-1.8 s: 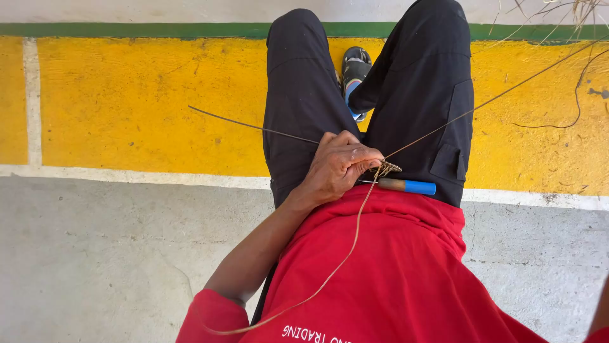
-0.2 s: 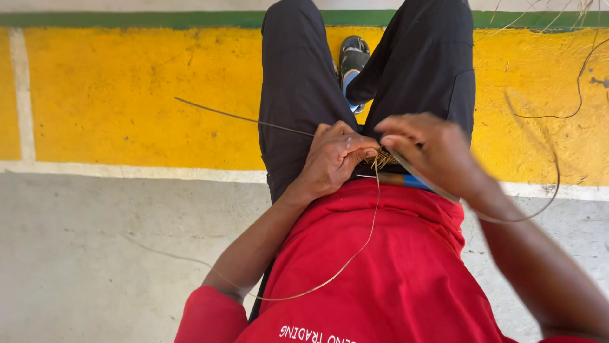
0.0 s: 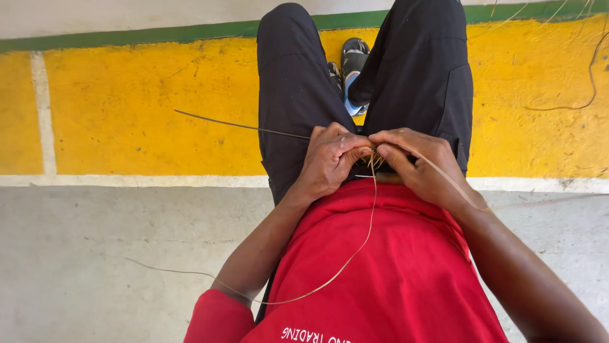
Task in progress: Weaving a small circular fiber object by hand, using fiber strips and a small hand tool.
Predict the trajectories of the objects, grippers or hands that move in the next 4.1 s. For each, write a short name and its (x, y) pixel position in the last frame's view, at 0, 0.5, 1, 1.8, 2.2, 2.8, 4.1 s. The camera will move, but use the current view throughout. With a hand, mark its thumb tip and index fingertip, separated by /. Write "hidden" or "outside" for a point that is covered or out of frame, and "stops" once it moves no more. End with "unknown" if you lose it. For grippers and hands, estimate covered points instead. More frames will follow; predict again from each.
small round woven fiber piece: (377, 158) (384, 155) (384, 154) (380, 153) (387, 152) (386, 148) (380, 150)
long tan fiber weaving strip: (462, 191) (442, 150) (448, 135) (461, 89) (416, 91) (396, 99) (489, 80)
left hand: (372, 151)/(373, 143) (372, 151)/(375, 144) (370, 150)/(375, 142) (372, 147)/(375, 144) (380, 143)/(386, 139) (379, 140)/(383, 136) (376, 133)/(379, 134)
right hand: (386, 142)/(378, 134) (391, 94)/(382, 97) (394, 81)/(386, 84) (404, 94)/(402, 79) (403, 143)/(407, 141) (362, 230)/(339, 218) (585, 56)/(551, 60)

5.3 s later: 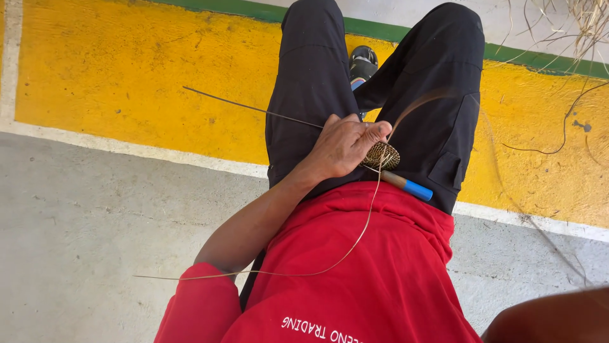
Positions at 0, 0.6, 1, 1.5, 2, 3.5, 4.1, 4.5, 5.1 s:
long tan fiber weaving strip: (466, 95) (428, 89) (430, 101) (426, 102) (423, 101) (427, 158) (429, 157) (432, 126) (447, 117)
left hand: (386, 131)/(381, 145) (386, 150)/(386, 135) (386, 153)/(386, 135) (386, 153)/(386, 137) (382, 153)/(387, 138) (383, 157)/(373, 150) stops
right hand: (526, 160)/(526, 160) (407, 148)/(414, 147) (397, 153)/(398, 149) (392, 155)/(395, 151) (383, 150)/(389, 145) (403, 185)/(410, 182) (398, 186)/(404, 184) (406, 185)/(410, 181) (400, 180)/(403, 177)

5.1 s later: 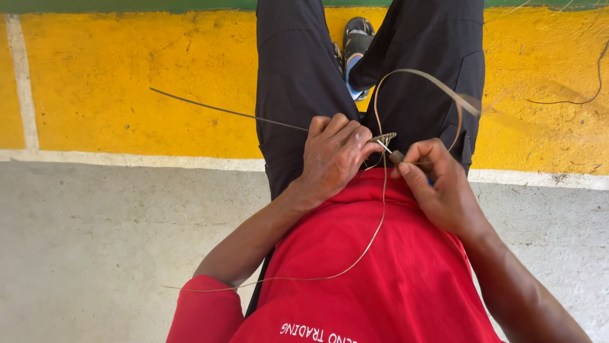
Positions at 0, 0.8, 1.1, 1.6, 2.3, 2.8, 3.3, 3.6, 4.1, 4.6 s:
small round woven fiber piece: (381, 139) (379, 142) (378, 144) (380, 144) (376, 143) (376, 146) (376, 146) (374, 147) (374, 148) (380, 155)
long tan fiber weaving strip: (447, 91) (422, 136) (458, 73) (416, 135) (414, 139) (409, 91) (416, 90) (423, 93) (399, 90) (367, 253)
left hand: (381, 148)/(368, 142) (379, 149)/(364, 141) (381, 150)/(364, 138) (380, 149)/(364, 140) (369, 142)/(374, 124) (370, 139)/(385, 129) (373, 139)/(386, 127) (374, 141)/(387, 128) (375, 140)/(387, 125) (373, 150)/(365, 142)
right hand: (402, 166)/(406, 161) (399, 172)/(407, 162) (409, 161)/(408, 161) (397, 174)/(408, 167) (412, 185)/(418, 179) (388, 148)/(391, 143) (387, 150)/(388, 142) (390, 149)/(391, 141) (393, 145)/(396, 140) (389, 143)/(377, 142)

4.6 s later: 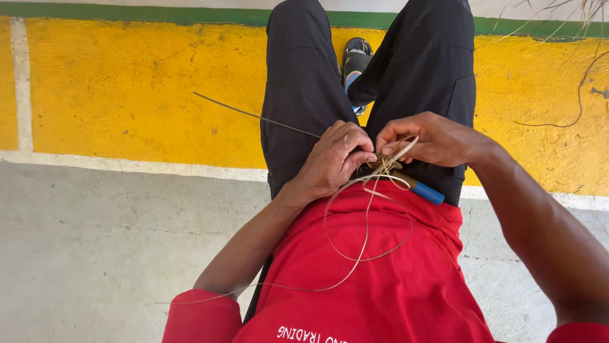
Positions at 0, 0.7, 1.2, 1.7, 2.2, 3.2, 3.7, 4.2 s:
long tan fiber weaving strip: (366, 259) (439, 150) (427, 9) (466, 91) (447, 93) (426, 124) (433, 97) (461, 116)
left hand: (375, 158)/(367, 149) (380, 155)/(383, 153) (379, 152)/(385, 151) (380, 148)/(383, 145) (377, 148)/(380, 142) (377, 157)/(388, 149) (375, 160)/(390, 152) (378, 165)/(392, 156)
right hand: (389, 152)/(378, 150) (419, 79)/(413, 84) (447, 46)/(463, 61) (400, 166)/(403, 168) (392, 161)/(390, 157) (401, 157)/(401, 147) (426, 50)/(426, 63) (444, 23)/(431, 40)

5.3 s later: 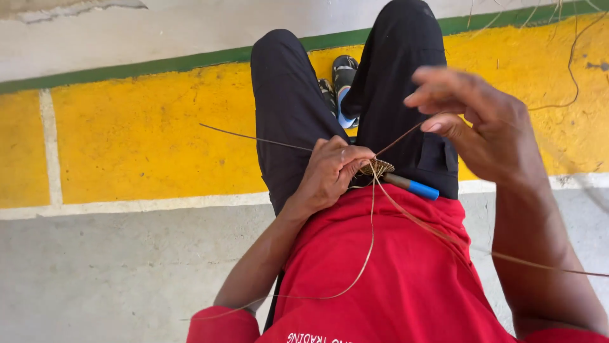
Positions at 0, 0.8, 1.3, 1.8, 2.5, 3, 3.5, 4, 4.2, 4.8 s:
long tan fiber weaving strip: (495, 252) (367, 284) (380, 223) (412, 120) (444, 88) (395, 139) (398, 157) (428, 168) (385, 104) (496, 59)
left hand: (368, 163)/(373, 154) (365, 164)/(363, 158) (363, 163)/(366, 159) (362, 161)/(365, 154) (367, 163)/(371, 152) (368, 164)/(376, 156) (369, 165)/(380, 157) (372, 160)/(383, 152) (372, 159)/(383, 151) (374, 151)/(376, 147)
right hand: (431, 114)/(427, 92) (379, 124)/(375, 122) (388, 139)/(372, 131) (439, 19)/(446, 29) (386, 145)/(383, 142) (386, 69)/(384, 74) (380, 92)/(374, 99) (378, 119)/(372, 125) (358, 82)/(354, 90) (495, 47)/(475, 51)

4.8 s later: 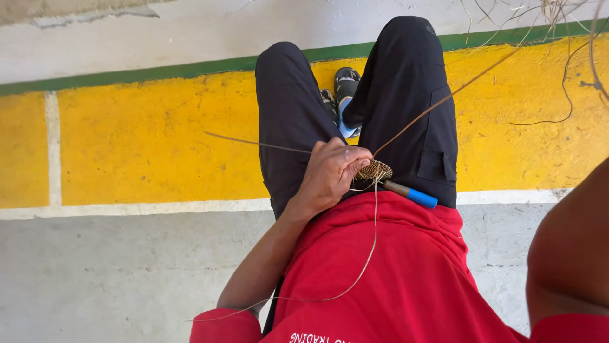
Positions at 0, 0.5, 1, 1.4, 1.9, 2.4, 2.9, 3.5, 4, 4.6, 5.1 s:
long tan fiber weaving strip: (476, 78) (403, 112) (358, 104) (349, 103) (370, 121) (378, 124) (378, 149) (398, 193) (398, 70) (440, 178) (394, 206)
left hand: (368, 163)/(370, 160) (363, 156)/(366, 157) (353, 148)/(367, 158) (356, 151)/(367, 155) (362, 162)/(371, 152) (363, 162)/(373, 152) (364, 166)/(372, 154) (367, 176)/(372, 162) (359, 173)/(363, 172) (364, 170)/(366, 164) (368, 173)/(374, 165)
right hand: (474, 68)/(457, 71) (381, 169)/(377, 174) (444, 158)/(433, 157) (395, 172)/(389, 176) (388, 162)/(388, 158) (382, 159)/(383, 156) (374, 171)/(380, 162) (384, 165)/(377, 160) (440, 64)/(438, 64) (376, 152)/(378, 148) (377, 180)/(377, 172)

